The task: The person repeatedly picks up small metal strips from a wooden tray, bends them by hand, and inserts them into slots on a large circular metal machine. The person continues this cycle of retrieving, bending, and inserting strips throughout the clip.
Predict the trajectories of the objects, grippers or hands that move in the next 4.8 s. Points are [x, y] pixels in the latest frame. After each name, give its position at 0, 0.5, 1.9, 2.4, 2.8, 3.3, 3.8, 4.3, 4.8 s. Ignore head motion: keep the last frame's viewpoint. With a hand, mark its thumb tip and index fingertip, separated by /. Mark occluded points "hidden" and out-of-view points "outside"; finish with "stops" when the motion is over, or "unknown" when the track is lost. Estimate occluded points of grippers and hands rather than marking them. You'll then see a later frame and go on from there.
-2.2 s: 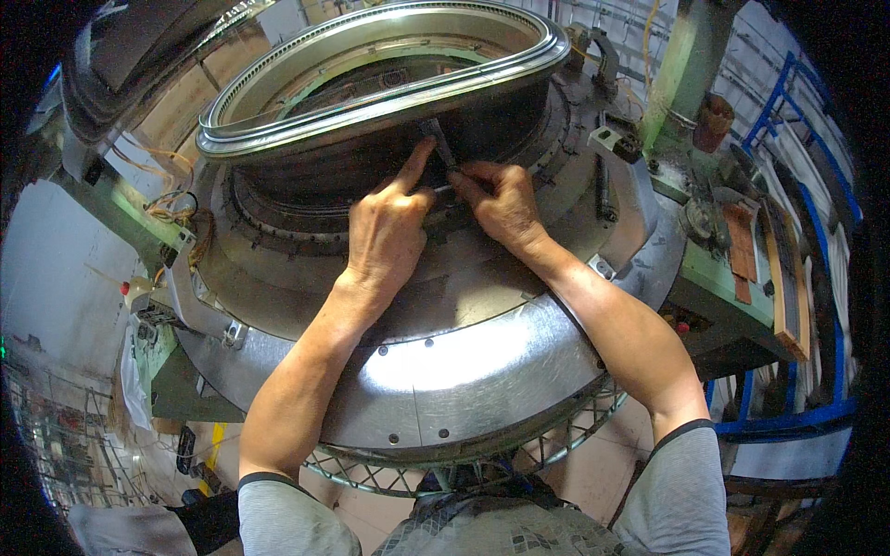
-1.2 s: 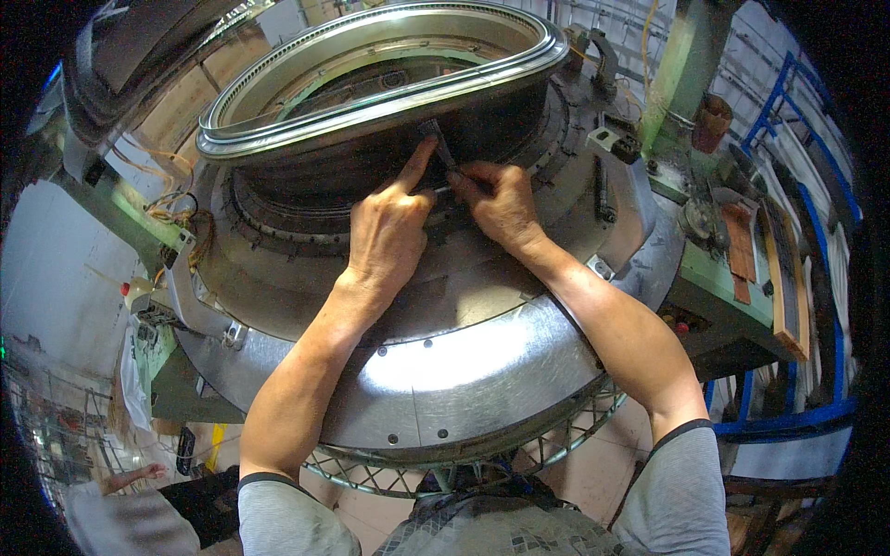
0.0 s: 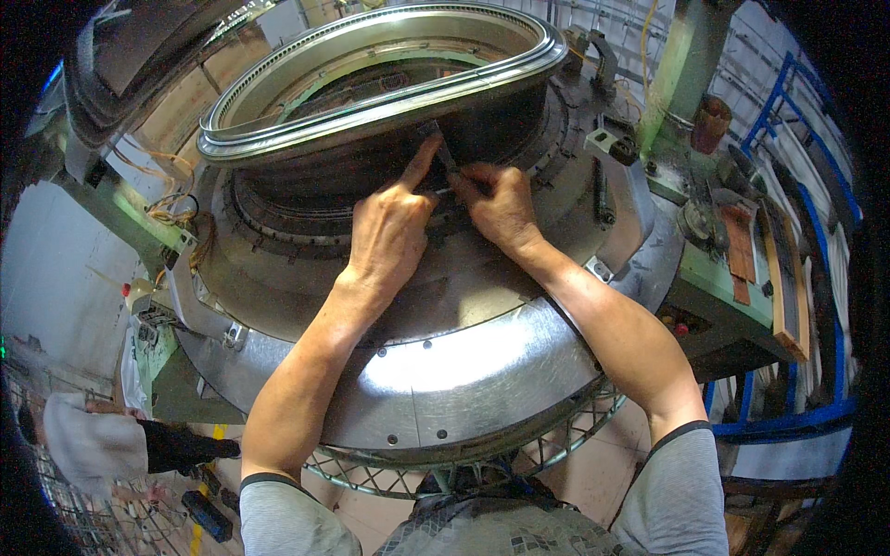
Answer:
bunch of thin metal strips: [442, 149] [442, 152] [431, 149] [422, 152] hidden hidden hidden hidden hidden
bunch of thin metal strips: hidden hidden hidden hidden [403, 170] [389, 154] [433, 172] [464, 144] [466, 143]
left hand: [410, 210]/[425, 203] [398, 203]/[435, 161] [382, 191]/[426, 119] [389, 195]/[404, 185] [378, 188]/[392, 163] [408, 173]/[404, 160] [446, 187]/[440, 178] [414, 197]/[422, 155] [413, 208]/[424, 162]
right hand: [451, 180]/[456, 175] [453, 185]/[458, 184] [432, 168]/[442, 169] [428, 143]/[471, 146] [443, 137]/[427, 136] [468, 127]/[457, 125] [451, 211]/[446, 213] [470, 173]/[467, 172] [472, 176]/[471, 170]

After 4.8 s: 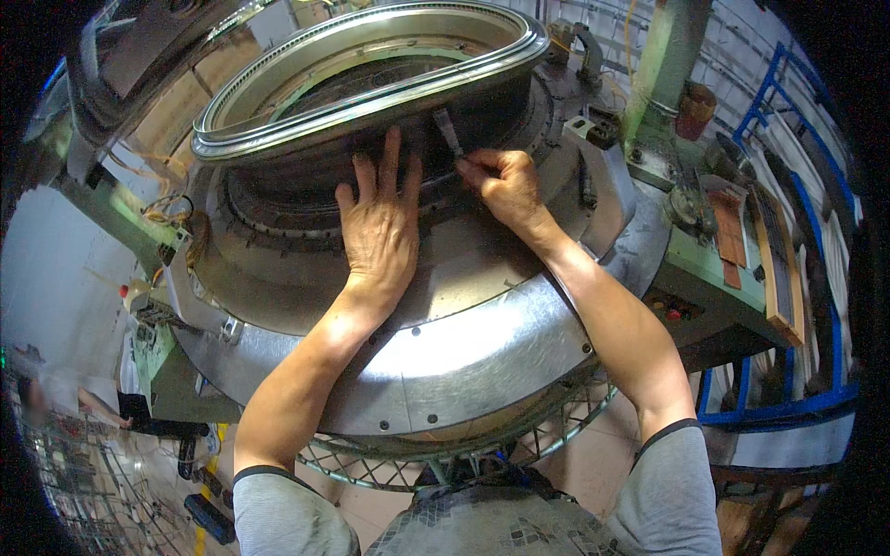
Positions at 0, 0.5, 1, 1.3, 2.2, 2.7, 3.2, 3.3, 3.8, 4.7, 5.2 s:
left hand: [401, 201]/[410, 155] [403, 192]/[415, 150] [404, 218]/[422, 177] [392, 196]/[407, 147] [432, 210]/[438, 179] [432, 212]/[435, 187] [434, 212]/[436, 188] [433, 212]/[436, 190] [433, 215]/[435, 188] [430, 210]/[439, 180] [431, 207]/[440, 175]

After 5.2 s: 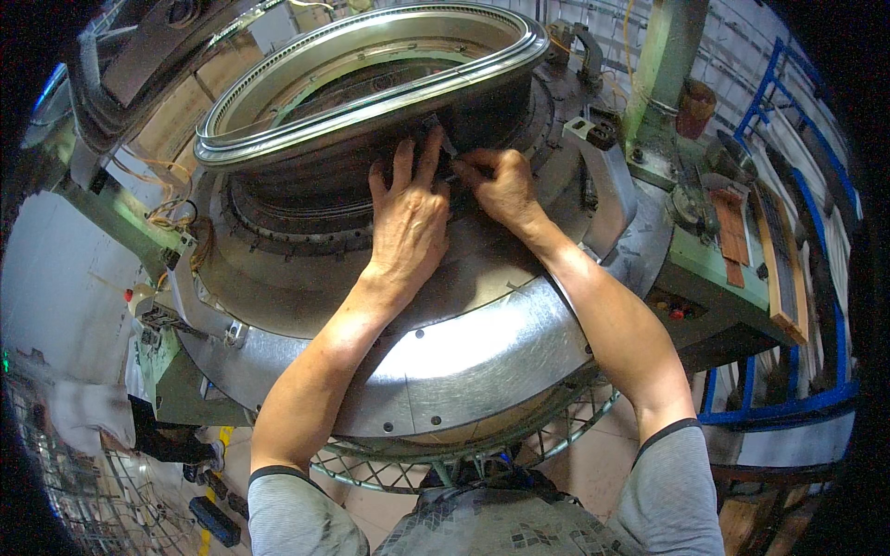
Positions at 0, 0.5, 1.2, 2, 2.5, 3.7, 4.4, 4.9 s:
bunch of thin metal strips: [446, 140] [448, 145] [440, 150] [436, 133] [430, 151] hidden hidden hidden
left hand: [433, 210]/[441, 178] [437, 207]/[439, 185] [428, 209]/[425, 199] [419, 186]/[415, 182] [404, 225]/[394, 217] [410, 228]/[403, 213] [401, 210]/[421, 176] [325, 217]/[286, 177]
right hand: [453, 166]/[460, 160] [454, 167]/[460, 160] [474, 207]/[469, 200] [439, 134]/[461, 132] [438, 127]/[431, 132] [443, 156]/[471, 154] [468, 145]/[463, 143] [632, 371]/[630, 359]

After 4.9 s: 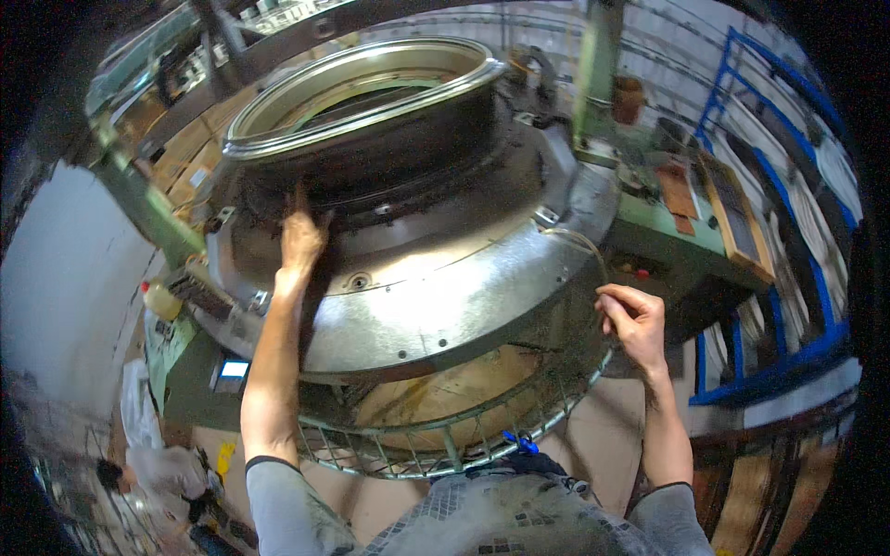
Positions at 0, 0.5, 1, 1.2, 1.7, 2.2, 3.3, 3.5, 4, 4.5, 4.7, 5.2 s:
bunch of thin metal strips: hidden hidden hidden hidden hidden hidden hidden hidden [683, 264] [606, 328] [583, 364] [583, 410]
left hand: [335, 211]/[303, 178] [555, 229]/[558, 191] [698, 283]/[707, 263] [672, 297]/[674, 274] [673, 291]/[660, 272] [671, 290]/[658, 277] [663, 279]/[650, 271] [665, 278]/[649, 272] [701, 290]/[689, 276] [622, 337]/[612, 333] [598, 377]/[589, 372] [589, 437]/[584, 415]
right hand: [601, 298]/[598, 289] [699, 299]/[693, 294] [754, 205]/[751, 200] [729, 186]/[728, 182] [713, 172]/[709, 162] [712, 166]/[713, 167] [725, 166]/[722, 157] [736, 167]/[731, 156] [709, 289]/[703, 273] [635, 359]/[633, 335] [647, 295]/[646, 278] [656, 278]/[652, 263]

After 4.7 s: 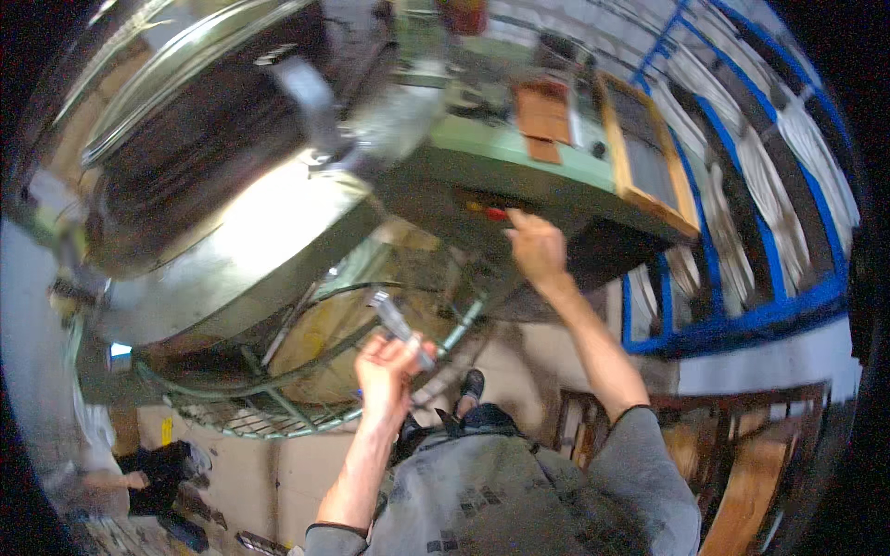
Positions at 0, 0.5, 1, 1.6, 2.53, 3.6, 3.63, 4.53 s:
bunch of thin metal strips: [399, 328] [408, 381] [399, 378] [390, 392] [266, 432] [236, 404] [234, 402] [240, 445]
blue air blow gun: [372, 404] [372, 404] [372, 404] [372, 404] [372, 404] [320, 474] [320, 472] [382, 396]
left hand: [419, 345]/[408, 337] [413, 414]/[413, 386] [407, 407]/[403, 381] [396, 418]/[393, 395] [267, 457]/[268, 431] [251, 427]/[233, 399] [250, 428]/[232, 399] [251, 461]/[236, 431]
right hand: [511, 241]/[509, 220] [533, 220]/[527, 202] [509, 211]/[522, 205] [380, 375]/[367, 340] [353, 392]/[364, 375] [300, 479]/[325, 485] [301, 479]/[325, 486] [375, 401]/[382, 385]

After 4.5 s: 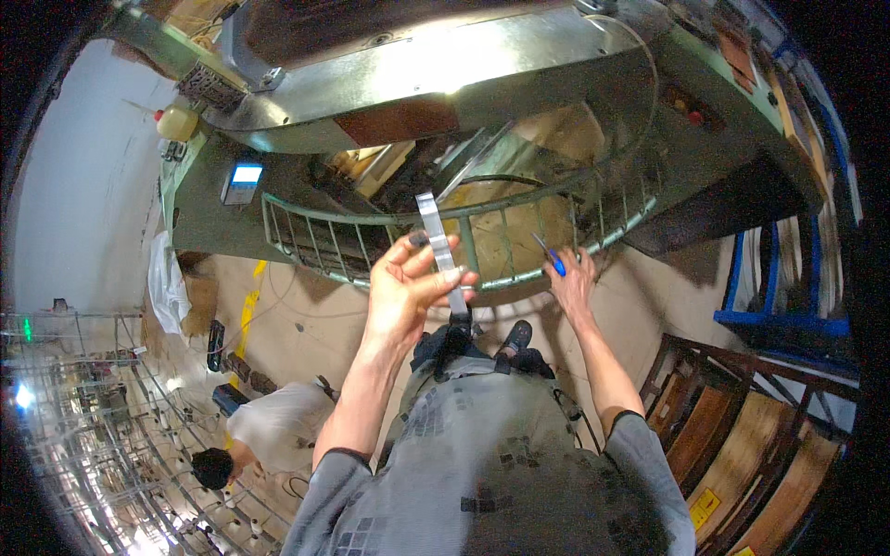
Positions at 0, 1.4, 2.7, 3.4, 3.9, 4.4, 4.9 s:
bunch of thin metal strips: [442, 254] [325, 208] [320, 214] [314, 205] [319, 194] [332, 201] [325, 195]
left hand: [456, 274]/[438, 238] [327, 210]/[343, 202] [315, 218]/[332, 211] [310, 210]/[327, 203] [317, 198]/[329, 187] [319, 212]/[331, 199] [319, 210]/[331, 195]
right hand: [548, 266]/[559, 251] [340, 162]/[348, 160] [331, 189]/[339, 204] [323, 167]/[334, 180] [317, 179]/[324, 183] [336, 191]/[343, 181] [323, 176]/[332, 168]

